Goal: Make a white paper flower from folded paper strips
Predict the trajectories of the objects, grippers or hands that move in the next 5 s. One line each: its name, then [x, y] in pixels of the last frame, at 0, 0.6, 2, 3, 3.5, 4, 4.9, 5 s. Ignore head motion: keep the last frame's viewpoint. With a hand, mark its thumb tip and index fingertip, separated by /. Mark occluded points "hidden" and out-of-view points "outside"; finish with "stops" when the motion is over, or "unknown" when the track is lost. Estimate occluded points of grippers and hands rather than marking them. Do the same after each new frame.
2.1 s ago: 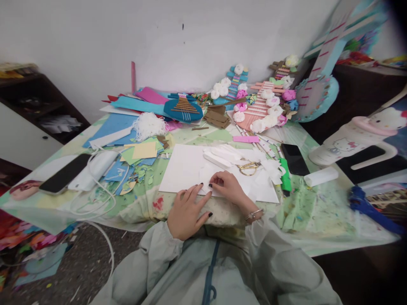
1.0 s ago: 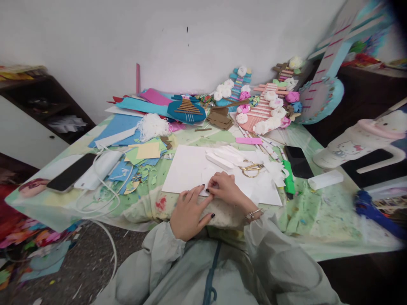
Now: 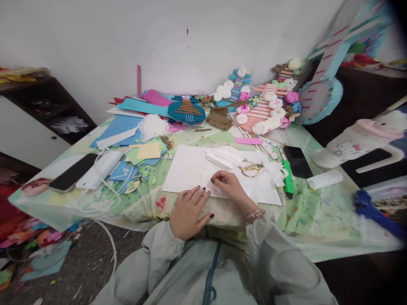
left hand: [211, 213]/[212, 193] [211, 202]/[210, 189] [204, 196]/[207, 196] [193, 188]/[199, 184] [198, 191]/[201, 190] stops
right hand: [214, 180]/[212, 181] [214, 194]/[209, 194] [231, 177]/[228, 174] [226, 184]/[220, 183] [225, 184]/[220, 183] [224, 185]/[222, 184] stops

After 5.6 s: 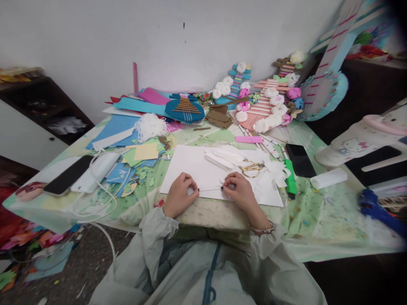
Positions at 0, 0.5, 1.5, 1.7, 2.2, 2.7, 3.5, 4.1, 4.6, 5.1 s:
left hand: [195, 189]/[196, 190] [196, 189]/[196, 190] [204, 203]/[205, 191] [205, 205]/[205, 190] [210, 207]/[210, 189] [206, 207]/[204, 189] [214, 211]/[211, 190] [213, 211]/[205, 190] [208, 201]/[204, 182] [201, 184]/[208, 176]
right hand: [226, 187]/[224, 188] [226, 187]/[225, 188] [226, 198]/[217, 192] [226, 199]/[218, 191] [221, 202]/[212, 188] [227, 202]/[221, 189] [223, 204]/[219, 188] [225, 203]/[222, 187] [216, 211]/[213, 197] [226, 172]/[215, 171]

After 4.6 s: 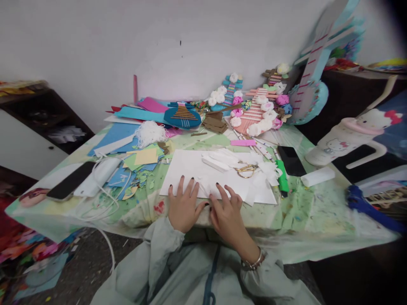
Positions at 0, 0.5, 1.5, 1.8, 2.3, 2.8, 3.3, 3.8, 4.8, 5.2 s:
left hand: [206, 201]/[201, 184] [199, 185]/[205, 177] [198, 193]/[202, 192] [192, 185]/[197, 184] [200, 192]/[199, 187] [197, 190]/[199, 190] [204, 194]/[199, 190] [204, 188]/[199, 185] [196, 187]/[198, 188] [195, 189]/[197, 190]
right hand: [214, 209]/[210, 197] [222, 174]/[211, 173] [214, 185]/[212, 173] [219, 176]/[214, 173] [219, 178]/[216, 180] stops

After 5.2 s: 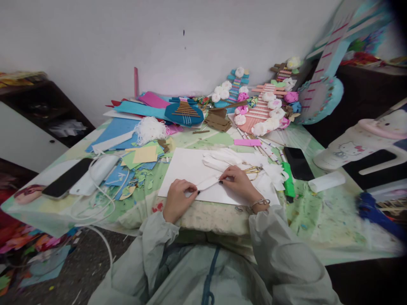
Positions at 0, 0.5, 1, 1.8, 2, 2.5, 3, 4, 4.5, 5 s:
left hand: [195, 191]/[198, 192] [195, 191]/[197, 192] [195, 190]/[197, 192] [195, 190]/[196, 192] [195, 190]/[196, 192] [195, 191]/[196, 189] [197, 192]/[201, 191] [210, 207]/[209, 187] [216, 205]/[214, 186] [208, 208]/[204, 189]
right hand: [223, 181]/[220, 181] [222, 181]/[222, 182] [222, 180]/[221, 182] [222, 180]/[222, 183] [222, 180]/[222, 183] [222, 181]/[222, 180] [223, 182]/[218, 182] [225, 195]/[214, 184] [228, 193]/[221, 182] [224, 192]/[219, 181]

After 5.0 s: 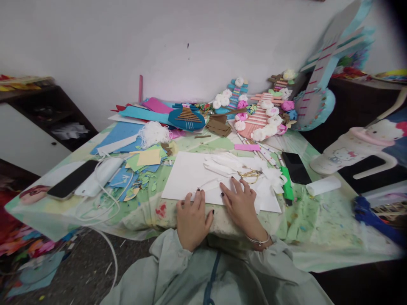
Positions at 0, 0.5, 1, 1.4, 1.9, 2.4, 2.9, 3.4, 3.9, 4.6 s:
white paper strip: [211, 186] [210, 186] [211, 184] [217, 164] [218, 169] stops
left hand: [211, 210]/[207, 191] [207, 210]/[202, 193] [201, 187]/[203, 186] [208, 166]/[208, 165] [215, 166]/[213, 167] [213, 170]/[216, 165] [215, 167]/[215, 167] [215, 167]/[214, 166] [214, 164]/[212, 166] [215, 167]/[213, 168]
right hand: [225, 195]/[221, 184] [227, 194]/[221, 185] [229, 196]/[222, 186] [233, 163]/[226, 157] [225, 169]/[221, 161] [227, 169]/[223, 165] [226, 168]/[222, 167] [226, 169]/[222, 164] [227, 165]/[226, 166] [227, 168]/[226, 169]

